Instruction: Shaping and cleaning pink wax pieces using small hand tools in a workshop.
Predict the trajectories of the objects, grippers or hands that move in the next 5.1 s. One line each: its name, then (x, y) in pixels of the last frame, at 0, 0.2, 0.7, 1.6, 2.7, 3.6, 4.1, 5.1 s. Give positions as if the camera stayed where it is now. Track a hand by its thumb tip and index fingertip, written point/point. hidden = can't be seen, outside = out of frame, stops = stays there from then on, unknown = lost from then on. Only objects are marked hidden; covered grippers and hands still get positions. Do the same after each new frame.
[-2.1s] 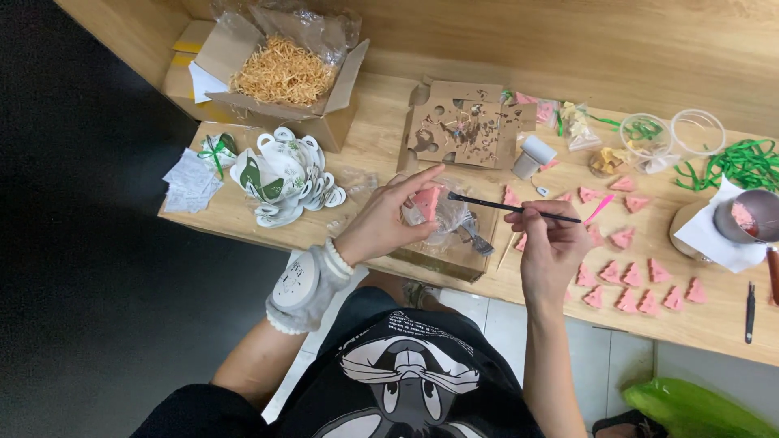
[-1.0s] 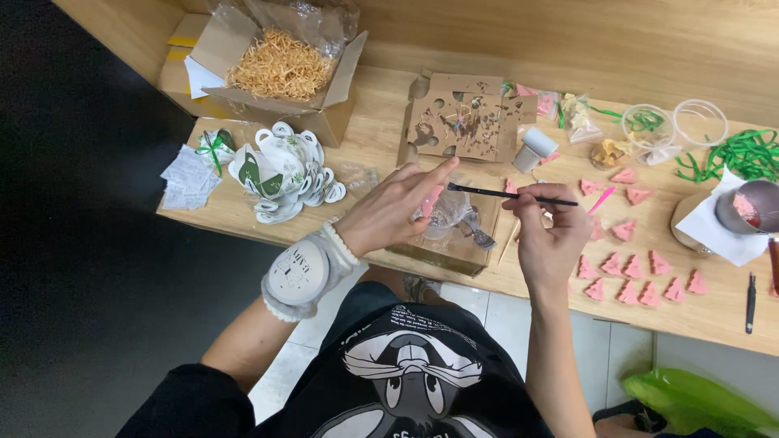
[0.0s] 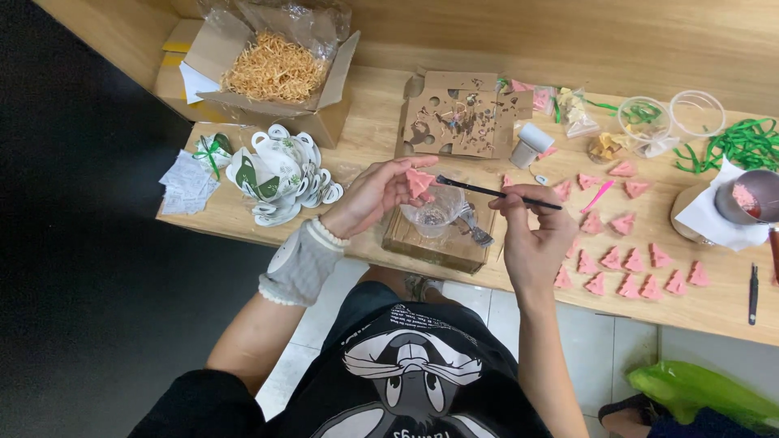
pink tree-shaped wax piece: (419, 183) (418, 173) (421, 166) (417, 162) (428, 173) (429, 184) (430, 190) (426, 190)
left hand: (405, 162)/(433, 161) (407, 156)/(432, 156) (414, 151)/(432, 147) (410, 151)/(427, 140) (413, 155)/(438, 161) (425, 173)/(445, 160) (434, 213)/(449, 159) (435, 216)/(443, 150)
right hand: (513, 192)/(511, 190) (524, 198)/(518, 196) (496, 198)/(492, 192) (504, 203)/(497, 198) (508, 209)/(505, 205) (512, 209)/(509, 205) (529, 196)/(519, 191) (518, 203)/(513, 201)

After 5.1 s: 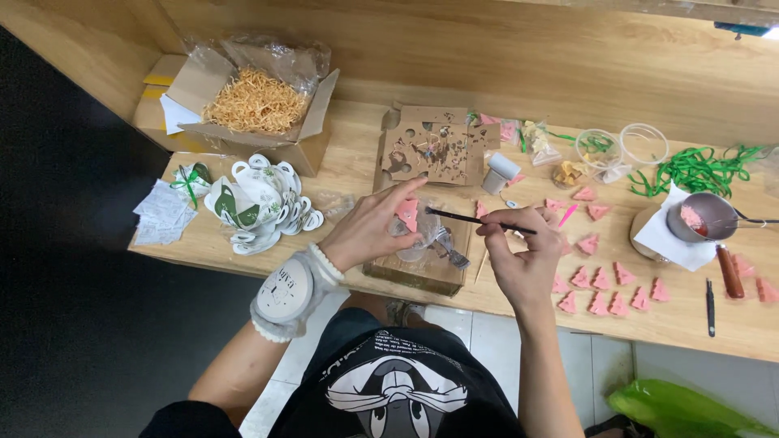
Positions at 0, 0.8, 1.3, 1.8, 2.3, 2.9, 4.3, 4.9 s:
pink tree-shaped wax piece: (408, 213) (405, 201) (403, 196) (414, 198) (407, 200) (407, 200) (402, 196) (409, 194)
thin black brush: (481, 221) (489, 220) (467, 221) (469, 234) (464, 236) (478, 237) (474, 218) (477, 231)
left hand: (417, 237)/(423, 177) (395, 193)/(408, 170) (386, 175)/(421, 182) (396, 177)/(426, 190) (389, 178)/(422, 182) (390, 180)/(423, 190) (386, 178)/(410, 174) (395, 177)/(417, 172)
right hand: (492, 224)/(487, 222) (502, 225)/(496, 219) (479, 230)/(474, 227) (478, 242)/(470, 238) (473, 244)/(466, 244) (487, 240)/(479, 242) (491, 220)/(482, 217) (486, 234)/(479, 233)

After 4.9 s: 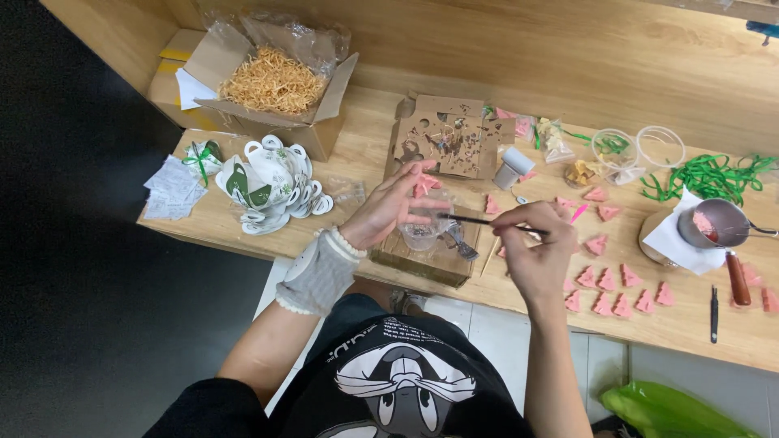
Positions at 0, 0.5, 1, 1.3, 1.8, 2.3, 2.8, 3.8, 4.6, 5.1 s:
pink tree-shaped wax piece: (425, 184) (421, 206) (417, 200) (415, 197) (417, 204) (422, 205) (421, 205) (420, 204) (404, 186) (412, 183)
thin black brush: (493, 224) (495, 211) (495, 221) (493, 227) (494, 219) (503, 221) (491, 214) (484, 204) (504, 209) (469, 218)
left hand: (412, 165)/(434, 162) (418, 180)/(440, 192) (411, 174)/(441, 188) (408, 171)/(439, 179) (413, 184)/(440, 178) (424, 195)/(444, 173) (428, 228)/(446, 167) (425, 228)/(445, 164) (396, 160)/(428, 160) (397, 159)/(430, 170)
right hand: (501, 228)/(494, 226) (512, 224)/(503, 217) (503, 226)/(498, 225) (507, 233)/(500, 235) (514, 228)/(505, 226) (519, 225)/(511, 224) (515, 226)/(504, 219) (506, 216)/(495, 209) (521, 221)/(514, 212) (489, 224)/(480, 218)

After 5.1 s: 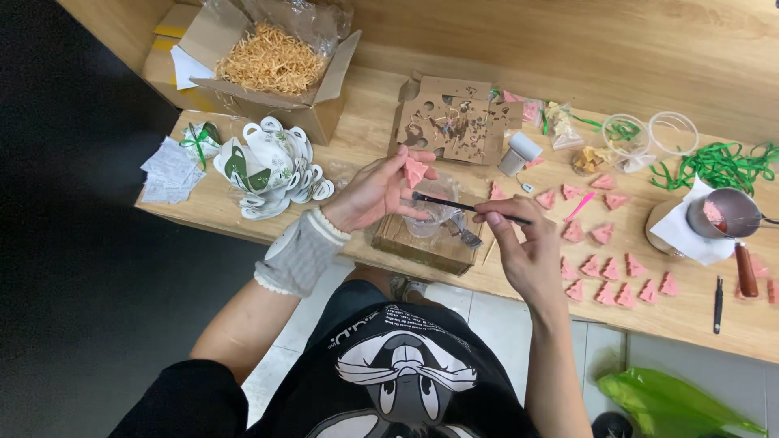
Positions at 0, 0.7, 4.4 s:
pink tree-shaped wax piece: (414, 172) (412, 166) (586, 223)
thin black brush: (472, 209) (495, 202) outside
left hand: (399, 147)/(432, 158) (399, 146)/(429, 153) (568, 193)/(611, 205)
right hand: (493, 216)/(484, 209) (507, 200)/(503, 200) (625, 421)/(612, 419)

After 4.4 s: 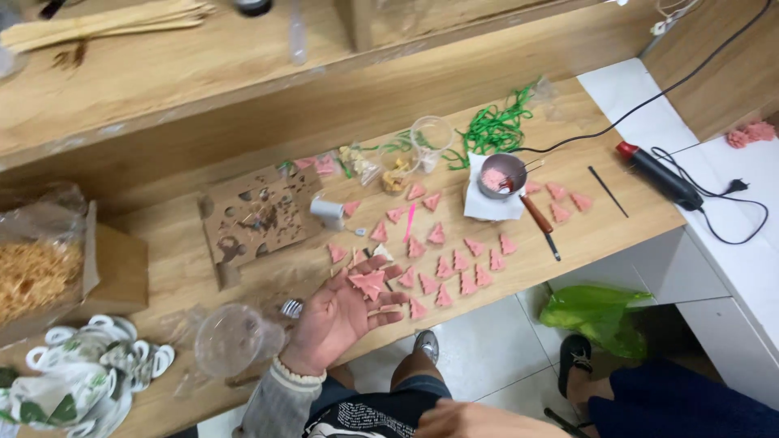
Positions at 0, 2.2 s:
pink tree-shaped wax piece: (368, 283) outside
left hand: (339, 266)/(385, 258) outside

